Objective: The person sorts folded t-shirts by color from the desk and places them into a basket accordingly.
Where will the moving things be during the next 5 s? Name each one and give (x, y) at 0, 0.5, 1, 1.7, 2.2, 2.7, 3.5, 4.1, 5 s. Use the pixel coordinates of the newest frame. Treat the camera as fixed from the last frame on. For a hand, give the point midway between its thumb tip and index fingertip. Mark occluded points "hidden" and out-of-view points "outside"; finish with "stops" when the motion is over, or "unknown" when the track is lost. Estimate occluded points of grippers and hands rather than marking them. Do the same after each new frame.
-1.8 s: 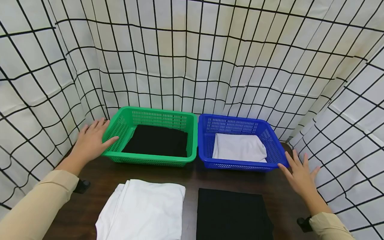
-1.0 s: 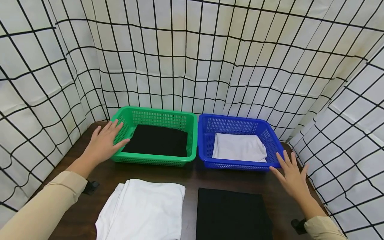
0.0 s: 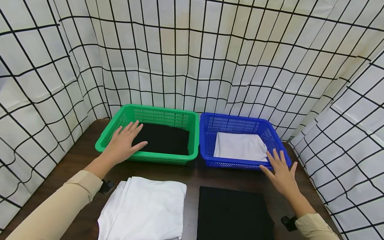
right hand: (255, 158) (249, 160) (246, 160) (242, 161) unknown

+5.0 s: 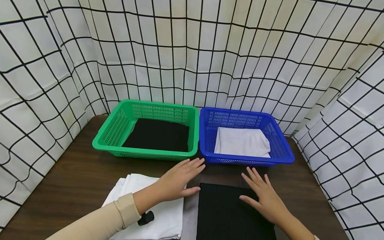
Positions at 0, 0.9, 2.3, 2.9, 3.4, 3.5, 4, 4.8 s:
left hand: (195, 177) (197, 187) (195, 191) (195, 186) (197, 184) (197, 184) (197, 188) (199, 196)

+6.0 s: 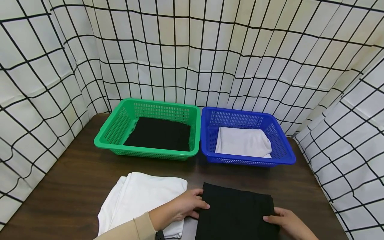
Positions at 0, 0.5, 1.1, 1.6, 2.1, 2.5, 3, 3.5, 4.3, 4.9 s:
folded black t-shirt: (237, 215) (237, 216) (237, 215) (232, 211) (227, 207) (221, 204) (215, 196) (211, 190) (204, 170) (198, 149)
left hand: (200, 198) (203, 205) (202, 203) (195, 199) (189, 192) (184, 188) (178, 177) (173, 169) (166, 151) (160, 131)
right hand: (253, 215) (253, 219) (253, 215) (250, 206) (245, 198) (241, 195) (236, 187) (234, 179) (228, 159) (223, 138)

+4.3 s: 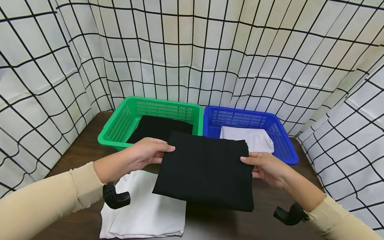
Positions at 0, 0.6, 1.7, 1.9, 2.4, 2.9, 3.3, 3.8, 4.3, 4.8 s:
folded black t-shirt: (206, 169) (200, 147) (175, 121) (173, 115) (168, 101) (163, 103) (165, 104) (164, 114) (163, 121) (164, 125)
left hand: (168, 149) (163, 130) (141, 102) (139, 96) (135, 83) (132, 83) (132, 86) (134, 97) (135, 104) (137, 109)
right hand: (230, 159) (225, 138) (204, 112) (201, 106) (195, 94) (189, 96) (187, 98) (183, 107) (182, 112) (182, 117)

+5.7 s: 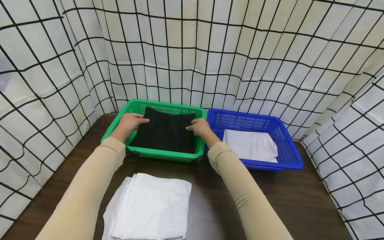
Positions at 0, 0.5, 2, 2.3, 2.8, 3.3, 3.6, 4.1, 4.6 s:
left hand: (140, 117) (139, 120) (137, 123) (136, 124) (136, 126) (133, 123) (131, 124) (127, 129) (127, 140)
right hand: (182, 124) (182, 124) (181, 134) (182, 131) (180, 138) (176, 126) (175, 134) (174, 144) (173, 156)

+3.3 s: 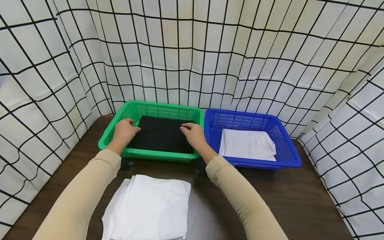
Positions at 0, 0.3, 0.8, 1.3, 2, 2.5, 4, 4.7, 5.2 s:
left hand: (131, 124) (128, 125) (124, 131) (124, 142) (122, 159) (119, 171) (115, 185) (112, 187) (115, 188)
right hand: (173, 127) (173, 135) (173, 145) (172, 157) (170, 178) (172, 188) (183, 194) stops

